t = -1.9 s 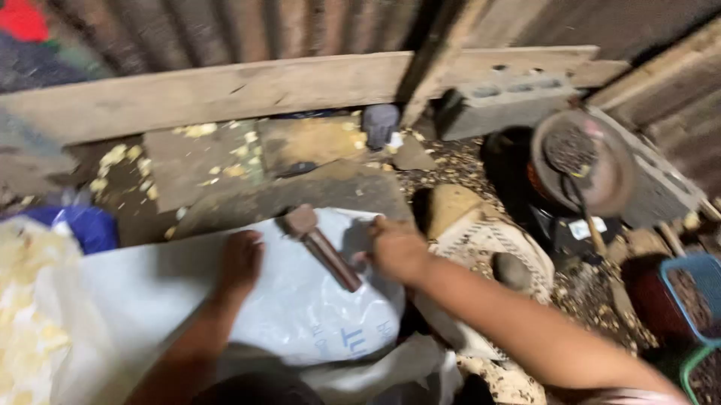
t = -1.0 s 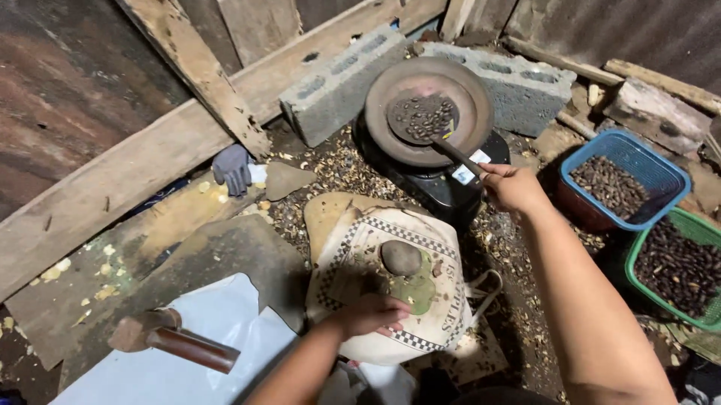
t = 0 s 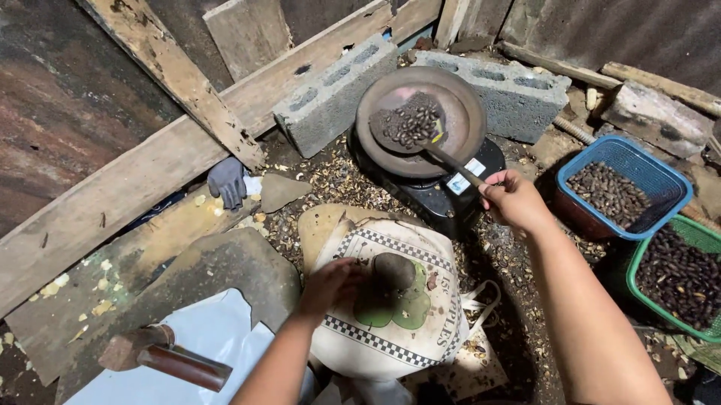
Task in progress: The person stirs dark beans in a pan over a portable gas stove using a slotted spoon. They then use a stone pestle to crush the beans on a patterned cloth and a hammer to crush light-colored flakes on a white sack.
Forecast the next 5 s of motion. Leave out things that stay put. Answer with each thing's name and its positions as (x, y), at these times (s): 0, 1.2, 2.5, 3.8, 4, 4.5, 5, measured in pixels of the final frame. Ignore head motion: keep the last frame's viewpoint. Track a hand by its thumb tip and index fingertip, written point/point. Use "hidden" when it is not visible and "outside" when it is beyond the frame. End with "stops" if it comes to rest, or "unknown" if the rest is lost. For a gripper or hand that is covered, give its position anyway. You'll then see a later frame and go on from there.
rounded stone pestle: (392, 271) (392, 271) (361, 294) (361, 298) (346, 293) (349, 283) (392, 254)
left hand: (346, 269)/(357, 264) (342, 272)/(352, 265) (355, 311)/(348, 300) (339, 308)/(332, 299) (339, 316)/(323, 291) (352, 323)/(317, 288) (335, 311)/(331, 300)
right hand: (481, 187)/(486, 185) (407, 137)/(416, 133) (357, 309)/(359, 279) (354, 309)/(353, 280) (342, 309)/(337, 278) (345, 304)/(342, 279) (363, 309)/(353, 301)

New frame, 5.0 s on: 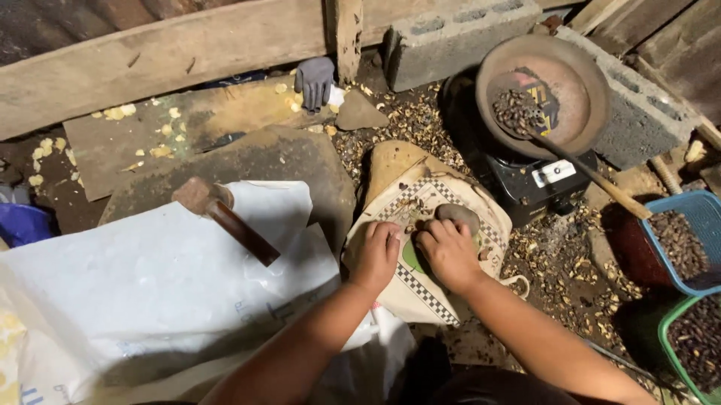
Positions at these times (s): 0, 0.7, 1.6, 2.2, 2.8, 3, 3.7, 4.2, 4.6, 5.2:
hammer with brown handle: (226, 218) (243, 220) (231, 205) (230, 205) (227, 205) (220, 206) (246, 267) stops
long-handled slotted spoon: (566, 156) (566, 156) (566, 156) (566, 156) (566, 156) (566, 156) (566, 156) (589, 154) (584, 146) (584, 155)
white plastic sack: (163, 281) (163, 281) (140, 283) (133, 286) (126, 282) (136, 283) (175, 261) (233, 230) stops
left hand: (399, 239)/(398, 228) (196, 181)/(210, 186) (198, 229)/(200, 221) (177, 233)/(164, 224) (171, 231)/(160, 223) (173, 234)/(163, 226) (182, 207)/(172, 185) (456, 305)/(455, 302) (441, 223)/(444, 222) (439, 228)/(444, 224)
right hand: (426, 247)/(420, 236) (238, 230)/(257, 204) (214, 217)/(233, 205) (223, 210)/(243, 197) (217, 219)/(239, 204) (216, 215)/(237, 203) (363, 228)/(361, 222) (654, 185)/(636, 197) (641, 188)/(625, 178) (649, 183)/(632, 177)

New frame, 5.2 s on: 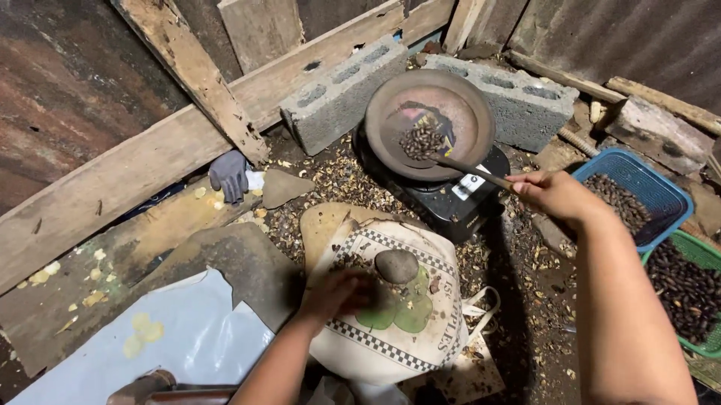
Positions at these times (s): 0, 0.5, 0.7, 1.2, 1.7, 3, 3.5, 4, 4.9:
rounded stone pestle: (397, 266) (397, 266) (397, 266) (397, 266) (411, 283) (364, 297) (365, 300) (369, 286) (356, 288)
handful of dark roasted beans: hidden (428, 127) (419, 135) (365, 223) (337, 276) hidden hidden hidden hidden
left hand: (355, 282)/(364, 274) (351, 289)/(360, 275) (342, 277)/(350, 265) (337, 248)/(358, 246) (357, 312)/(356, 297) (340, 315)/(337, 295) (343, 310)/(342, 301) (339, 314)/(331, 296) (329, 319)/(324, 296)
right hand: (515, 181)/(502, 178) (407, 138)/(438, 125) (412, 139)/(419, 130) (373, 239)/(366, 227) (402, 292)/(401, 278) (356, 321)/(349, 293) (356, 320)/(349, 292) (357, 302)/(354, 276) (347, 312)/(339, 288)

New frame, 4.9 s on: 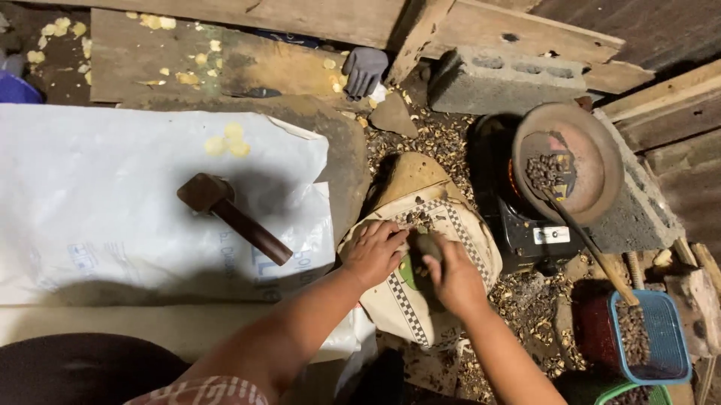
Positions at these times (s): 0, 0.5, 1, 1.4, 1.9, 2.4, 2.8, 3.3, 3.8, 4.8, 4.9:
rounded stone pestle: (425, 246) (434, 256) (427, 240) (426, 253) (425, 240) (409, 240) (418, 235) (402, 232) (404, 229) (391, 223) (396, 216)
left hand: (399, 255)/(407, 233) (414, 256)/(413, 246) (394, 246)/(404, 235) (404, 249)/(400, 236) (386, 248)/(397, 241) (387, 238)/(398, 223) (393, 265)/(383, 219) (397, 277)/(381, 216) (395, 274)/(386, 219) (369, 266)/(377, 225) (363, 265)/(375, 231)
right hand: (422, 261)/(428, 237) (431, 269)/(441, 251) (426, 243)/(435, 226) (422, 263)/(433, 241) (423, 242)/(432, 228) (408, 254)/(417, 231) (415, 244)/(425, 228) (404, 243)/(412, 217) (401, 240)/(411, 220) (387, 239)/(391, 215) (396, 228)/(404, 207)

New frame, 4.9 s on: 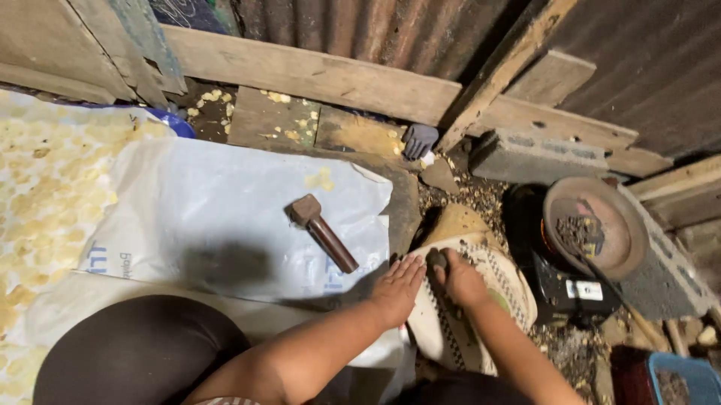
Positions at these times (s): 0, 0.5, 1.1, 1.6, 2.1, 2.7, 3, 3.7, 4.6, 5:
rounded stone pestle: (437, 261) (470, 261) (449, 263) (513, 290) stops
handful of pale shelled kernels: hidden hidden hidden hidden (453, 304) (453, 304) (429, 308) hidden hidden (450, 288)
left hand: (408, 294)/(421, 265) (386, 306)/(407, 281) (390, 308)/(410, 285) (400, 322)/(413, 294) (397, 320)/(411, 294) (432, 301)/(439, 302) (434, 297)/(436, 303) (459, 301)/(471, 301) (445, 302)/(450, 301) (449, 276)/(450, 287)
right hand: (438, 267)/(446, 251) (467, 260)/(480, 247) (444, 269)/(452, 257) (460, 274)/(455, 265) (478, 290)/(482, 288) (464, 316)/(468, 310) (459, 293)/(460, 287) (481, 319)/(481, 323) (480, 325)/(483, 317) (467, 299)/(473, 297)

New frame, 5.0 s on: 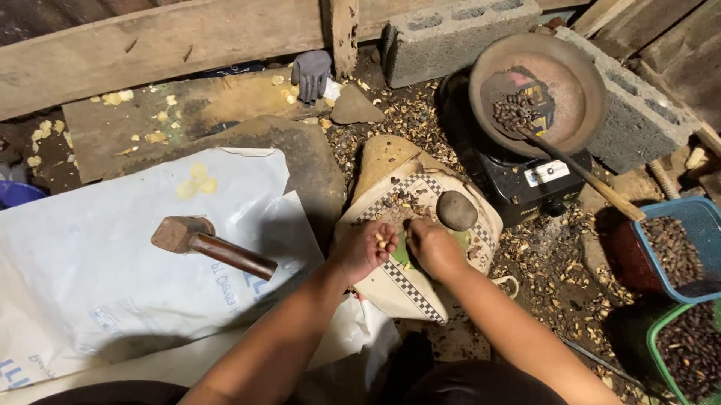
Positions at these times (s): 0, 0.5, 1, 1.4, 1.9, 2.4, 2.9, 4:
hammer with brown handle: (212, 246) (212, 246) (212, 246) (212, 246) (212, 246) (212, 246) (221, 234) (210, 209)
handful of pale shelled kernels: (381, 240) (381, 238) (381, 236) (369, 246) (372, 250) (349, 219) hidden hidden
left hand: (382, 223)/(387, 233) (409, 266)/(410, 260) (381, 220)/(390, 222) (378, 227)/(381, 232) (380, 219)/(387, 231) (354, 195)/(369, 199) (164, 186)/(175, 185) (181, 219)/(173, 211)
right hand: (410, 237)/(415, 231) (432, 263)/(432, 262) (421, 249)/(422, 246) (415, 223)/(416, 214) (410, 211)/(408, 206) (419, 190)/(416, 171) (223, 250)/(238, 225) (220, 217)/(235, 204)

